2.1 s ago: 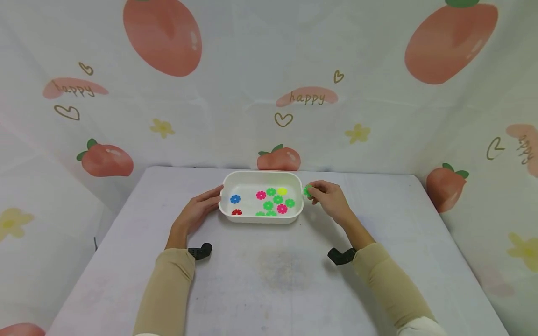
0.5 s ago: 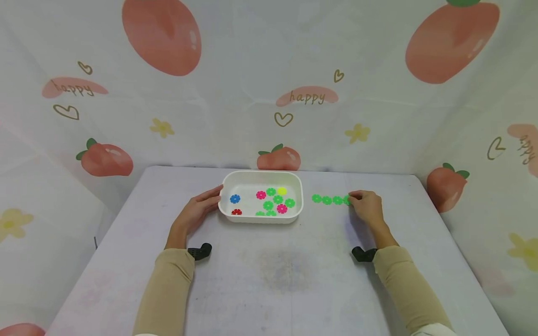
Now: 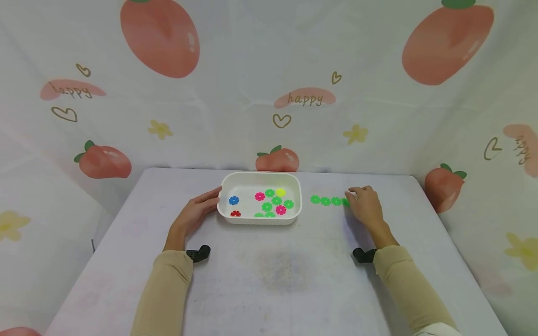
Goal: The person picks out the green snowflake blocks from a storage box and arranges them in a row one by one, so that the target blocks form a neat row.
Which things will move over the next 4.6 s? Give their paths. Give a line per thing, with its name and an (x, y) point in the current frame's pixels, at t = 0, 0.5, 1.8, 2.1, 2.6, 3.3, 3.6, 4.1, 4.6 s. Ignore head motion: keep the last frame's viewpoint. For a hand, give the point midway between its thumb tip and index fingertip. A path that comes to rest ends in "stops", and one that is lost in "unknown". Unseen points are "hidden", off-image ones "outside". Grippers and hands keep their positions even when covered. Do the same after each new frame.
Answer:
green snowflake block: (259, 216) (259, 216) (259, 216) (259, 216) (259, 216) (259, 216) (256, 214) (254, 208) (255, 204)
right hand: (347, 192) (329, 181) (276, 184) (264, 187) (253, 195) (251, 205) (251, 206) (250, 209) (253, 205)

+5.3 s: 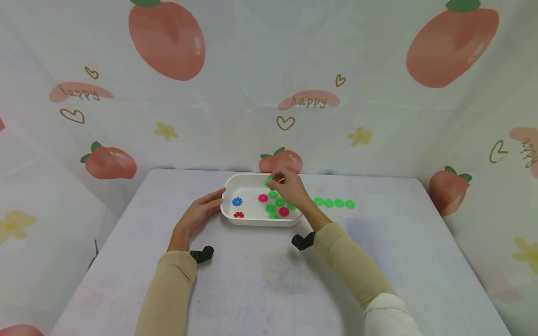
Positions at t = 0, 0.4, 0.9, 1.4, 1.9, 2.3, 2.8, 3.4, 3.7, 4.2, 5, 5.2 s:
green snowflake block: (268, 181) (282, 178) (295, 179) (308, 185) (323, 190) (336, 194) (352, 199) (360, 203) (360, 205) hidden hidden hidden
right hand: (266, 182) (279, 178) (293, 178) (307, 183) (323, 188) (337, 191) (354, 195) (363, 201) (364, 199) (356, 187) (324, 182) (315, 183)

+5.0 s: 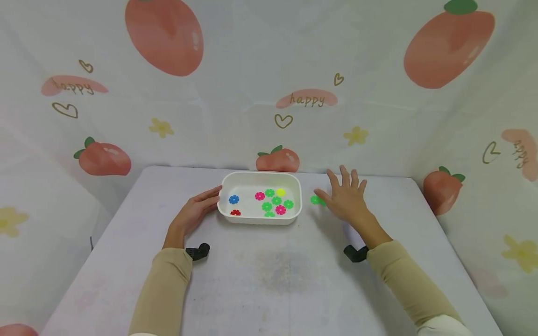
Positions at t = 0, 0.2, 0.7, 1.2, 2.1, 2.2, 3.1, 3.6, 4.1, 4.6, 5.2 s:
green snowflake block: (266, 206) (266, 206) (266, 206) (266, 206) (266, 206) (266, 206) (257, 207) (258, 209) (259, 197) (269, 190) (294, 188)

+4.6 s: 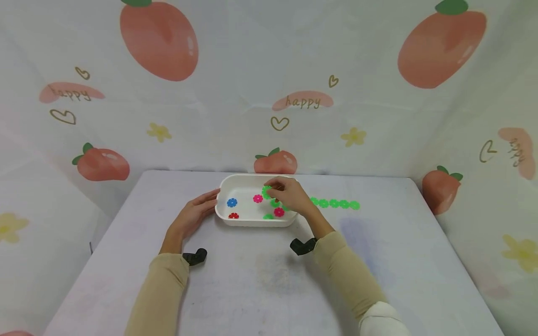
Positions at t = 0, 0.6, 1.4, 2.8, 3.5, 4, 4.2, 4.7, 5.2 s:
green snowflake block: (266, 192) (291, 190) (325, 191) (365, 204) stops
right hand: (263, 190) (289, 189) (325, 191) (369, 202) (370, 194) (356, 181) (347, 179) (324, 179) (301, 184)

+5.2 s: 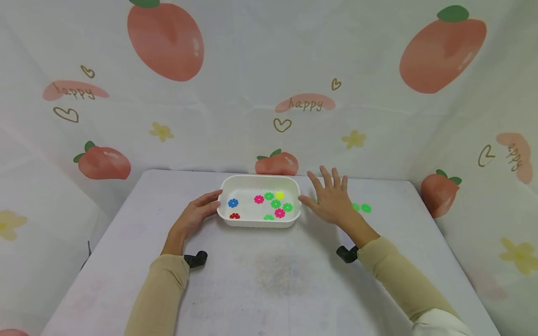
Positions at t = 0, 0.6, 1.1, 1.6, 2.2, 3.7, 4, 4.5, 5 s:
green snowflake block: (269, 196) (269, 196) (269, 196) (269, 196) (269, 196) (264, 205) (261, 204) (265, 189) (278, 183)
right hand: (303, 186) (280, 189) (267, 191) (255, 196) (252, 199) (259, 203) (259, 205) (263, 190) (277, 182)

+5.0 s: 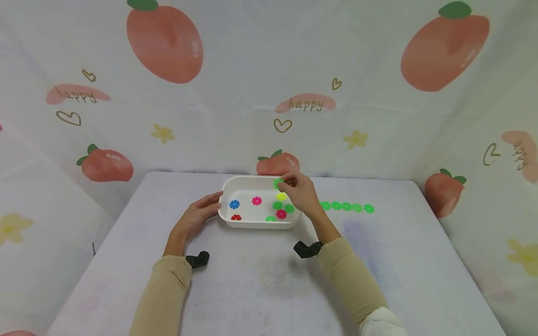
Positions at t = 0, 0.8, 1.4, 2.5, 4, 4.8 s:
green snowflake block: (278, 184) (306, 186) (331, 192) (375, 201) hidden hidden
right hand: (277, 183) (305, 184) (331, 190) (379, 200) (383, 201) (355, 191)

